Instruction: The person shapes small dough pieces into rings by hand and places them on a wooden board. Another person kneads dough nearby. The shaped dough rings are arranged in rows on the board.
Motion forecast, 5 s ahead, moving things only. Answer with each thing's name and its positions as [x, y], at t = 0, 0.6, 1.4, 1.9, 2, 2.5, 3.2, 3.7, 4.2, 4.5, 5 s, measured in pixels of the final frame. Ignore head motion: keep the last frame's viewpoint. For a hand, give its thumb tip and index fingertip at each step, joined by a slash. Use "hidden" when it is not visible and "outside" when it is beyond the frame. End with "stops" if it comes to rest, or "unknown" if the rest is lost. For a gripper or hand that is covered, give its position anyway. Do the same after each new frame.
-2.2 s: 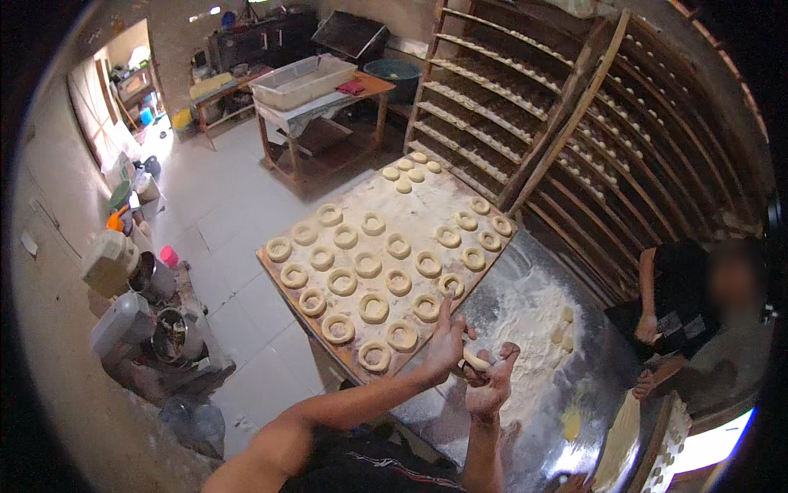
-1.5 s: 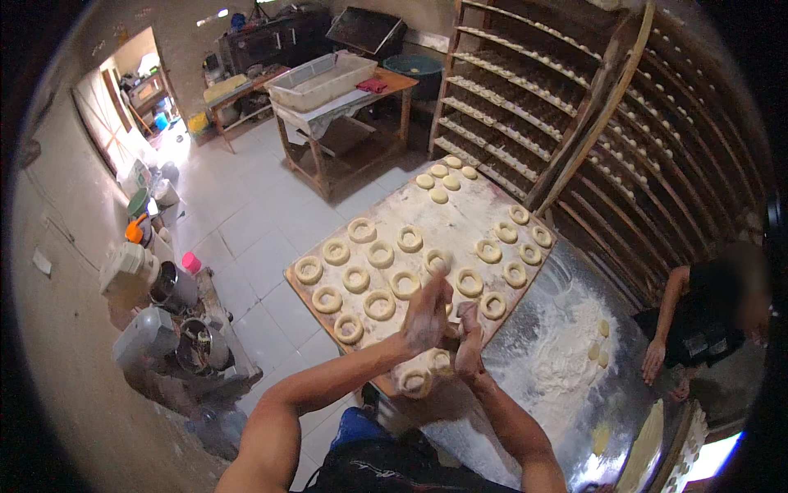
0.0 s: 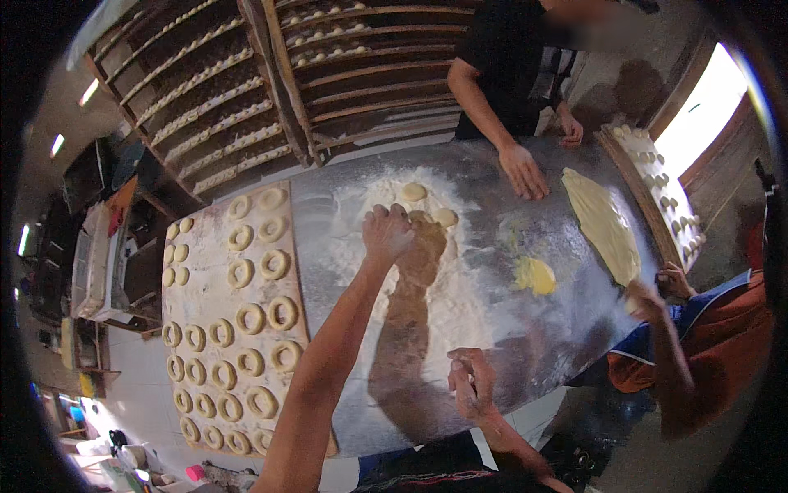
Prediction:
small dough piece shaped into a ring: hidden [447, 309] [379, 343] [375, 379] [366, 365] [241, 334] [217, 291] stops
small dough piece shaped into a ring: [414, 191] [414, 191] [414, 191] [414, 191] [414, 191] [414, 191] [414, 191] [414, 191] [418, 189] [454, 279] [384, 326]
left hand: [412, 227]/[397, 216] [454, 314]/[440, 296] [335, 325]/[307, 307] [349, 359]/[308, 338] [325, 340]/[311, 324] [215, 331]/[195, 314] [192, 281]/[192, 271] [215, 269]/[194, 253] [429, 197]/[413, 190] [454, 290]/[447, 272] [380, 332]/[362, 285]
right hand: [457, 361]/[451, 357] [455, 303]/[449, 295] [393, 351]/[397, 318] [392, 382]/[386, 351] [370, 371]/[366, 345] [250, 334]/[248, 321] [207, 275]/[209, 272] [386, 307]/[390, 296] [505, 334]/[505, 328] [464, 283]/[461, 264] [390, 329]/[403, 312]

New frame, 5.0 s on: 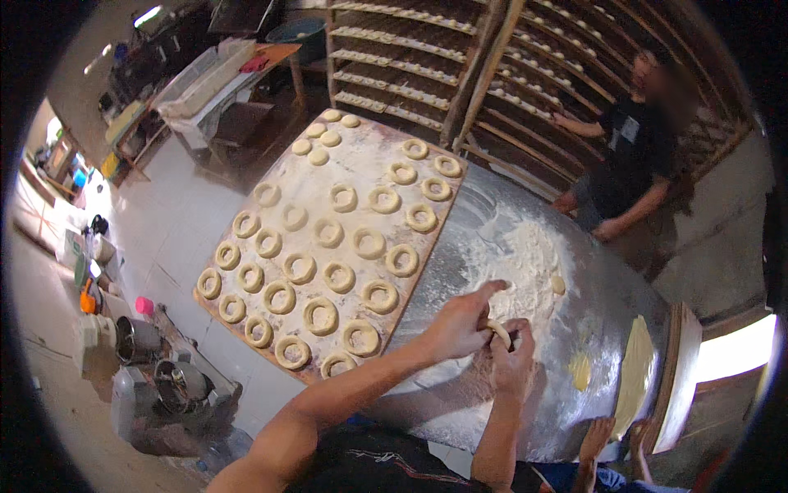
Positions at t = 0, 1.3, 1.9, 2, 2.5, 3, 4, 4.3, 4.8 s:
small dough piece shaped into a ring: [497, 332] [387, 311] [312, 227] [316, 210] [315, 192] stops
small dough piece shaped into a ring: [302, 147] [302, 147] [302, 147] [302, 147] [302, 147] [345, 194] [502, 364] [491, 335] [447, 341]
small dough piece shaped into a ring: [318, 157] [318, 157] [318, 157] [318, 157] [318, 157] [326, 157] [415, 317] [446, 370] [446, 370]
left hand: [491, 334]/[505, 292] [367, 290]/[363, 267] [308, 205]/[300, 173] [305, 191]/[308, 170] [288, 135]/[286, 126] [307, 153]/[303, 145] [499, 371]/[509, 339] [470, 328]/[490, 279] [434, 292]/[418, 261]
right hand: [489, 336]/[504, 330] [413, 300]/[400, 285] [311, 215]/[313, 210] [319, 197]/[320, 193] [352, 150]/[374, 137] [319, 179]/[329, 158] [503, 367]/[512, 352] [494, 338]/[510, 332] [443, 358]/[470, 323]

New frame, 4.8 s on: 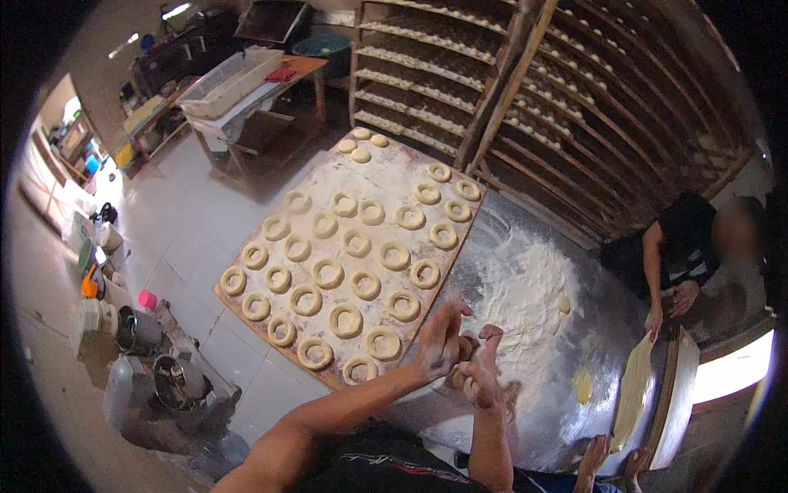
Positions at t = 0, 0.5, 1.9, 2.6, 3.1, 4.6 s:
small dough piece shaped into a ring: [467, 346] [445, 343] [321, 185] stops
small dough piece shaped into a ring: [458, 378] [458, 378] [458, 378] [458, 378] hidden [502, 386]
left hand: [457, 302]/[443, 273] [432, 307]/[426, 280] [302, 183]/[305, 171] [337, 204]/[344, 181] [369, 231]/[375, 216] [497, 376]/[529, 324]
right hand: [462, 362]/[487, 332] [450, 351]/[461, 318] [365, 157]/[373, 144] [432, 276]/[433, 276] [400, 239]/[411, 219] [496, 387]/[515, 378]

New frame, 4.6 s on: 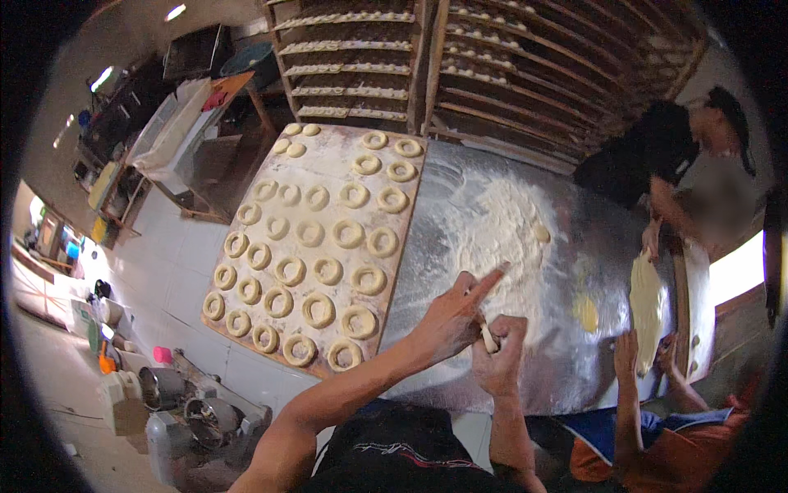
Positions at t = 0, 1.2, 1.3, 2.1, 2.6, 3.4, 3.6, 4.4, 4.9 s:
small dough piece shaped into a ring: [488, 336] [428, 312] [421, 311] [337, 180] [332, 175] stops
small dough piece shaped into a ring: [281, 145] [281, 145] [281, 145] [281, 145] [281, 145] [494, 271] [508, 293] [446, 286] [423, 296]
left hand: [478, 327]/[494, 264] [400, 276]/[391, 245] [390, 271]/[384, 240] [320, 155]/[329, 150] [276, 146]/[275, 139] [492, 276]/[488, 267] [496, 301]/[499, 293] [438, 268]/[435, 236] [392, 260]/[381, 236]
right hand: [484, 338]/[499, 325] [457, 285]/[436, 285] [452, 280]/[430, 280] [328, 159]/[335, 158] [324, 146]/[331, 134] [469, 314]/[487, 309] [516, 305]/[524, 300] [449, 298]/[465, 273] [428, 319]/[442, 276]

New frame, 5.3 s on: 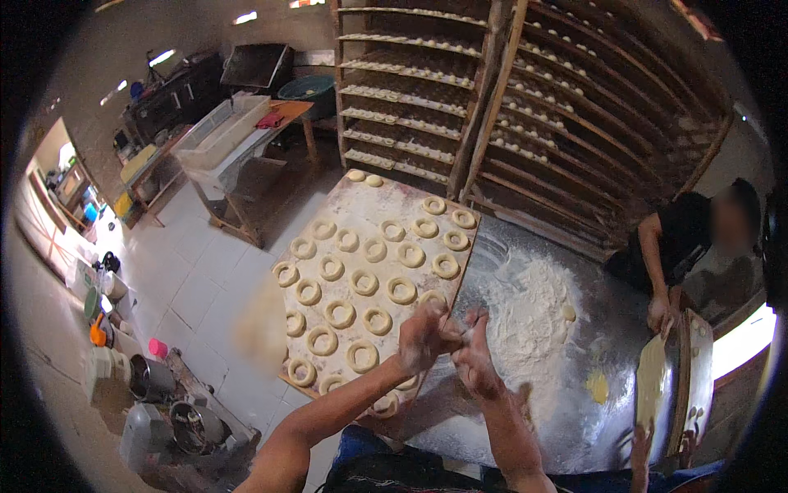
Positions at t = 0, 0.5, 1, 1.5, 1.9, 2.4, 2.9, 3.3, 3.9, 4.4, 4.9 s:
small dough piece shaped into a ring: [454, 329] [412, 258] [409, 195] stops
small dough piece shaped into a ring: [477, 389] [477, 389] [477, 389] [477, 389] [477, 389] [481, 389] [503, 409] [505, 376] [492, 380] [467, 380] [375, 270]
left hand: [440, 308]/[436, 279] [412, 234]/[407, 208] [401, 176]/[400, 165] [387, 234]/[392, 219] [400, 230]/[397, 217] [482, 393]/[482, 377] [507, 411]/[506, 382] [494, 368]/[508, 325] [467, 350]/[454, 326] [452, 348]/[450, 318] [369, 248]/[365, 225]
right hand: [453, 349]/[462, 314] [414, 242]/[419, 237] [436, 171]/[452, 165] [400, 227]/[411, 209] [496, 274]/[511, 263] [506, 426]/[517, 420] [505, 412]/[510, 402] [507, 378]/[524, 376] [492, 396]/[506, 368] [478, 350]/[471, 348] [383, 263]/[383, 259]

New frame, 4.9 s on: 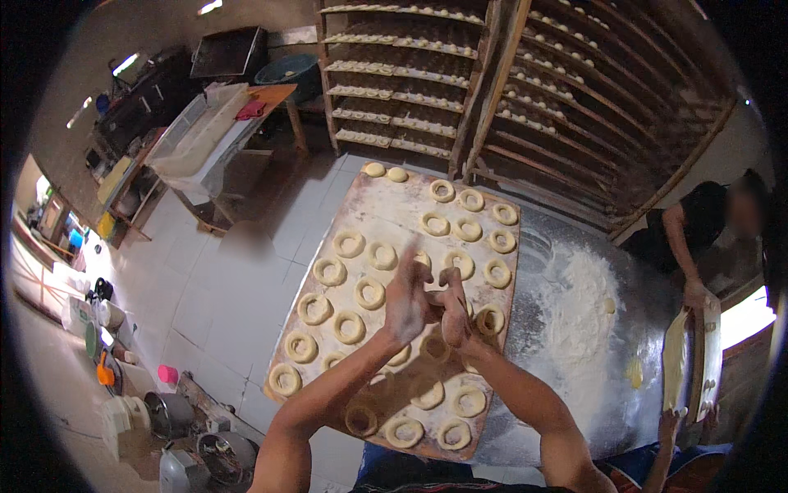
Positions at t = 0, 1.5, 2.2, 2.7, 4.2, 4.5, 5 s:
small dough piece shaped into a ring: [435, 299] hidden [402, 220] stops
small dough piece shaped into a ring: [396, 174] hidden [584, 365] [569, 379] [473, 326] [433, 264] [415, 195]
left hand: [423, 272]/[414, 244] [398, 174]/[382, 171] [583, 372]/[585, 359] [566, 373]/[586, 323] [459, 309]/[458, 276] [423, 243]/[434, 224] [330, 145]/[330, 136]
right hand: [440, 288]/[437, 281] [538, 347]/[549, 340] [601, 377]/[603, 372] [567, 382]/[585, 369] [494, 316]/[480, 307] [431, 237]/[428, 233] [444, 155]/[455, 148]

